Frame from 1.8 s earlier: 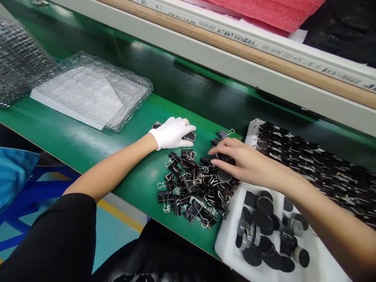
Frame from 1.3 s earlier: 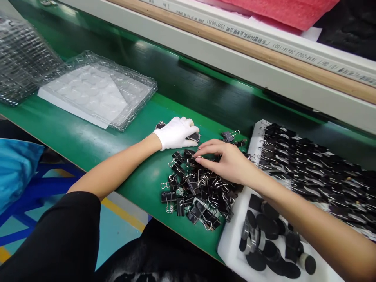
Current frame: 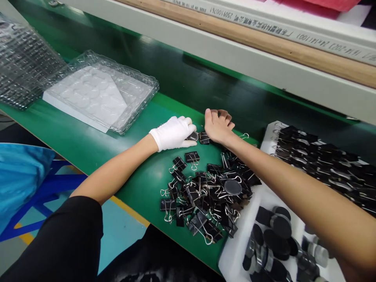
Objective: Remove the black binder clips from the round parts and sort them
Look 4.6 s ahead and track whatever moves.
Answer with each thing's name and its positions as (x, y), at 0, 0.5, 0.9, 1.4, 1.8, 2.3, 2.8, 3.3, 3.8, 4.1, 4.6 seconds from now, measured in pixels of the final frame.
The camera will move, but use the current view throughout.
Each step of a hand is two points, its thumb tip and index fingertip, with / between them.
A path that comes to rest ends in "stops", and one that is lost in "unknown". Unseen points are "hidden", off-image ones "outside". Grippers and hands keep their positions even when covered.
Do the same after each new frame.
round part with black cover: (193, 136) (198, 137) (200, 136) (198, 136) (192, 132) (193, 130) (195, 133) (195, 135) (200, 138) stops
black binder clip: (204, 138) (207, 138) (209, 138) (206, 137) (194, 130) (194, 130) (190, 133) (187, 133) (194, 135) stops
black binder clip: (192, 157) (192, 157) (192, 157) (192, 157) (191, 155) (200, 140) (206, 140) (206, 141) (210, 142) stops
left hand: (195, 143)/(189, 132) (200, 144)/(195, 133) (202, 144)/(197, 135) (202, 144)/(196, 135) (189, 141)/(197, 120) (189, 139)/(191, 123) (194, 132)/(189, 128) (189, 142)/(187, 130) (194, 143)/(194, 132) (195, 144)/(195, 132) (197, 145)/(197, 133)
right hand: (207, 111)/(206, 113) (213, 113)/(212, 113) (215, 112)/(212, 113) (212, 111)/(213, 112) (189, 156)/(206, 167) (203, 138)/(211, 143) (204, 129)/(213, 131) (214, 111)/(213, 115) (218, 112)/(214, 118) stops

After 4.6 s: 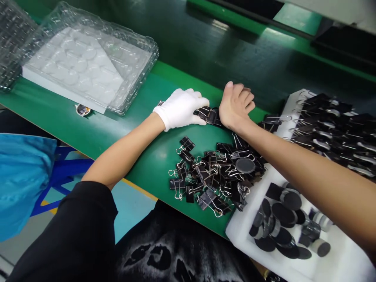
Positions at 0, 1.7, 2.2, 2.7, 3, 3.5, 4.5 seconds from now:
round part with black cover: (210, 116) outside hidden hidden hidden hidden hidden
black binder clip: (203, 113) outside hidden hidden hidden hidden hidden
black binder clip: (217, 118) outside hidden hidden hidden hidden hidden
round metal-rimmed part: hidden (159, 120) (159, 120) (176, 125) (211, 117) (205, 117) (205, 115)
black round disc: hidden hidden hidden hidden (303, 172) (206, 116) (205, 114)
right hand: (230, 84)/(225, 92) outside unknown

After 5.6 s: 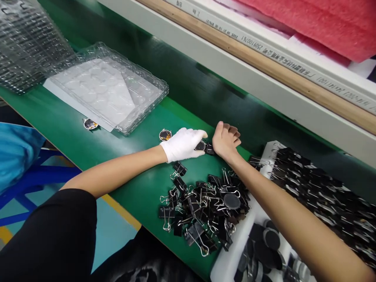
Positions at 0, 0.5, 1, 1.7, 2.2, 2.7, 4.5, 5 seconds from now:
round metal-rimmed part: (200, 146) (205, 146) (201, 151) (197, 146) (197, 145) (202, 143) outside outside
black round disc: (200, 146) (205, 145) (200, 150) (196, 144) (196, 144) (201, 142) outside outside
black binder clip: (210, 149) (209, 147) (201, 140) (190, 143) (193, 141) (195, 140) outside outside
black binder clip: hidden hidden hidden (211, 147) (207, 148) (209, 147) outside outside
left hand: (202, 151)/(204, 137) (207, 153)/(208, 138) (201, 161)/(213, 140) (200, 156)/(192, 139) (197, 153)/(193, 139) (201, 150)/(201, 136) unknown
right hand: (220, 123)/(218, 126) (222, 123)/(218, 126) (230, 172)/(220, 168) (215, 149)/(218, 142) (214, 119)/(213, 122) (219, 122)/(214, 123) outside outside

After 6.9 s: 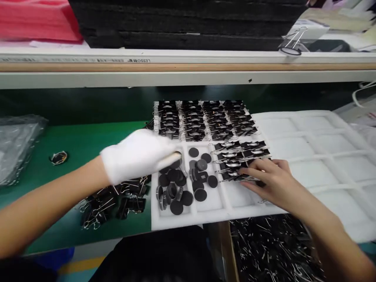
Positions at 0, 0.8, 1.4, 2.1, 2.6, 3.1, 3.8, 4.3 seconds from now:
round metal-rimmed part: (59, 158) (59, 158) (59, 158) (59, 158) (59, 158) (56, 166) (85, 150) (117, 160)
black round disc: (134, 164) (134, 164) (134, 164) (134, 164) (134, 164) (134, 164) (127, 166) (123, 159)
left hand: (180, 158)/(167, 159) (203, 161)/(207, 165) (235, 160)/(232, 162) (231, 162)/(231, 165) (101, 158)/(103, 144) (69, 171)/(53, 157) (101, 154)/(92, 149) (133, 166)/(127, 153)
right hand: (243, 178)/(240, 172) (245, 180)/(232, 173) (256, 183)/(240, 175) (258, 183)/(243, 172) unknown

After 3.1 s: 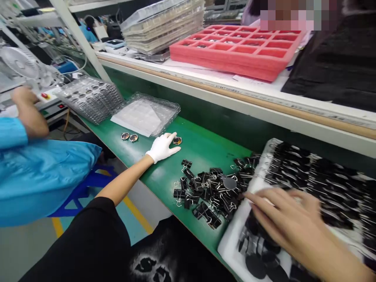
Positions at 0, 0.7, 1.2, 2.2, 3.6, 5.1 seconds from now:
round metal-rimmed part: (177, 141) (199, 142) (244, 177) (287, 193) (304, 197) (285, 217)
black round disc: (229, 183) (230, 180) (242, 177) (276, 190) (292, 193) (275, 212)
black binder clip: hidden hidden hidden (230, 157) (271, 193) (263, 199)
left hand: (179, 148)/(176, 134) (205, 151)/(199, 143) (250, 190)/(242, 172) (226, 156)/(210, 154) (259, 199)/(237, 191) (261, 217)/(231, 190)

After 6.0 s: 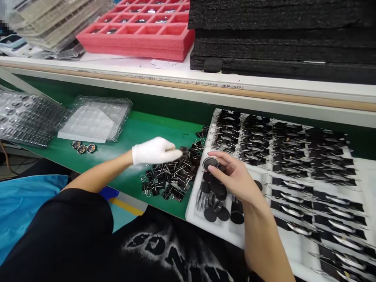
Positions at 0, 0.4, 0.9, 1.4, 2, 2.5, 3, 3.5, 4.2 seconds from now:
round metal-rimmed part: (211, 164) (177, 138) (171, 142) (168, 142) (165, 140) (221, 167) (278, 212) (341, 262) (320, 252)
black round disc: (211, 163) (177, 137) (171, 141) (168, 141) (165, 139) (222, 166) (278, 211) (341, 261) (320, 251)
black binder clip: (186, 145) (183, 137) (176, 140) (173, 141) (170, 139) (235, 171) (299, 219) outside (348, 266)
black binder clip: (184, 151) (159, 142) (162, 143) (162, 143) (161, 140) (211, 162) (256, 202) (303, 243) (286, 234)
left hand: (179, 152)/(164, 157) (159, 128)/(147, 139) (161, 122)/(157, 124) (157, 122)/(156, 124) (155, 121)/(160, 124) (209, 169)/(203, 161) (262, 175)/(248, 165) (301, 250)/(278, 230) (232, 173)/(229, 164)
right hand: (207, 167)/(206, 157) (178, 145)/(177, 133) (173, 145)/(171, 140) (169, 146)/(168, 139) (165, 143)/(165, 138) (235, 163)/(235, 170) (229, 188)/(239, 174) (239, 254)/(234, 256) (306, 254)/(312, 245)

